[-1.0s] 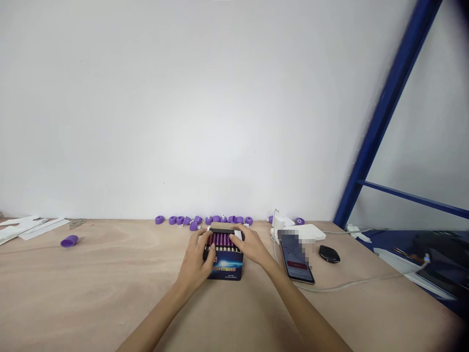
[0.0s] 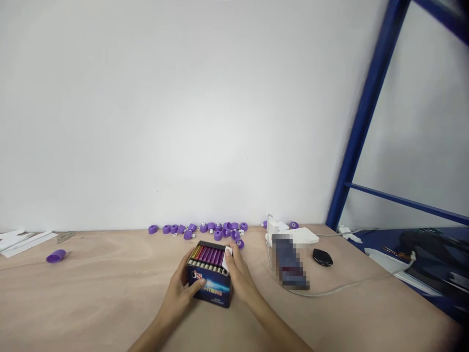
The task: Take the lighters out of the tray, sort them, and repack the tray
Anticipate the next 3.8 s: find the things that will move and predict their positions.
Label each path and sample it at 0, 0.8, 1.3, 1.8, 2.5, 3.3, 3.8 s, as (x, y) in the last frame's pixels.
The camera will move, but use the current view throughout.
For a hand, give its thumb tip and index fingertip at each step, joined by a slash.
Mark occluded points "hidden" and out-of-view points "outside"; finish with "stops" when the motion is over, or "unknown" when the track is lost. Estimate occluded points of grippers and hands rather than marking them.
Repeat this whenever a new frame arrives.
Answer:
blue cardboard lighter box: (210, 277) (213, 317) (219, 336) (223, 340) (228, 331) (226, 329) (225, 320)
black tray of lighters: (208, 258) (233, 299) hidden hidden hidden hidden (245, 321)
left hand: (205, 272)/(197, 246) (215, 299)/(227, 286) (235, 309)/(243, 300) outside/(233, 286) outside/(231, 288) outside/(231, 291) outside/(230, 293)

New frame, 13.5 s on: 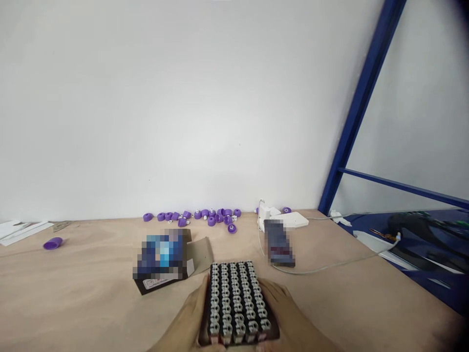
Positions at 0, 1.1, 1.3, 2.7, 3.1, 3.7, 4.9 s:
black tray of lighters: (235, 302) (222, 284) (223, 283) (220, 280) stops
red lighter: (215, 334) (208, 305) (208, 305) (207, 301) (189, 295) outside outside
red lighter: hidden hidden hidden hidden (207, 299) (207, 299) (196, 281)
left hand: (220, 349)/(208, 275) (214, 315)/(212, 267) (214, 315)/(211, 267) (211, 305)/(213, 269) (195, 295)/(203, 275) outside (200, 284)/(190, 304)
right hand: (256, 351)/(246, 281) (249, 317)/(242, 271) (248, 318)/(242, 271) (248, 315)/(242, 272) (248, 317)/(242, 272) (238, 309)/(239, 271) (244, 293)/(245, 275)

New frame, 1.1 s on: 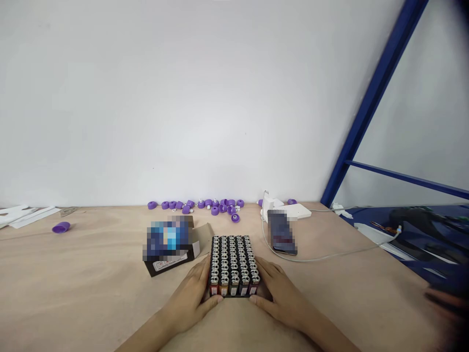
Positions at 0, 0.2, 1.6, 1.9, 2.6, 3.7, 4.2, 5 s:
black tray of lighters: (234, 266) (234, 265) (228, 253) stops
red lighter: (214, 286) (214, 287) (213, 283) (197, 276) (220, 335) (223, 333) stops
red lighter: hidden hidden hidden (213, 281) (213, 281) (204, 264) (262, 322) (260, 318)
left hand: (219, 295)/(217, 253) (219, 295)/(216, 253) (216, 287)/(218, 255) (202, 277)/(209, 259) (217, 336)/outside (207, 267)/(197, 285) (224, 297)/(221, 304) (209, 256)/(211, 249)
right hand: (253, 299)/(246, 257) (252, 299)/(246, 257) (251, 297)/(246, 259) (252, 298)/(246, 258) (242, 291)/(242, 257) (249, 276)/(249, 261) (256, 291)/(242, 302) (249, 292)/(242, 307)

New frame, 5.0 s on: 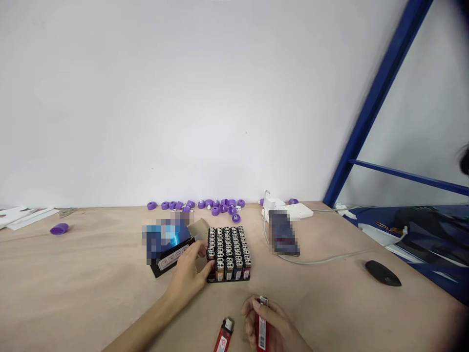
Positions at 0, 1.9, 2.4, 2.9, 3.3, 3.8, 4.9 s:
red lighter: (224, 336) hidden hidden (229, 337) (238, 344) (241, 337) (233, 336)
red lighter: (262, 325) (267, 330) (279, 334) (293, 340) outside (283, 308) (281, 318)
red lighter: hidden (256, 326) (264, 332) (273, 337) (275, 351) (264, 317) (255, 319)
red lighter: hidden hidden hidden (299, 348) outside (281, 316) (271, 324)
right hand: (251, 297)/(243, 312) (246, 317)/(242, 316) unknown

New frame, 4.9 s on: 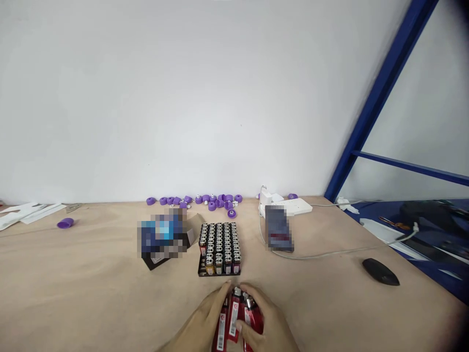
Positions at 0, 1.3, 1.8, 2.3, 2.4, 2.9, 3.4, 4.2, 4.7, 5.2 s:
red lighter: (254, 318) (254, 324) (259, 329) stops
red lighter: (234, 316) (233, 327) stops
bunch of red lighters: (203, 239) (203, 239) (203, 239) (207, 268) (224, 303) (270, 320) (260, 325) (205, 318) (201, 316) (200, 319)
red lighter: hidden hidden hidden hidden hidden hidden hidden (270, 310) (270, 330) (270, 330)
red lighter: hidden hidden hidden hidden hidden hidden hidden (283, 308) (284, 310) (284, 329)
left hand: (225, 351)/(227, 284) (200, 249)/(207, 214) (203, 251)/(211, 211) (194, 283)/(217, 222) (208, 327)/(236, 246) (268, 311)/(264, 277) (256, 312)/(251, 285) (219, 299)/(218, 291) (217, 301)/(214, 282) (204, 303)/(207, 287)

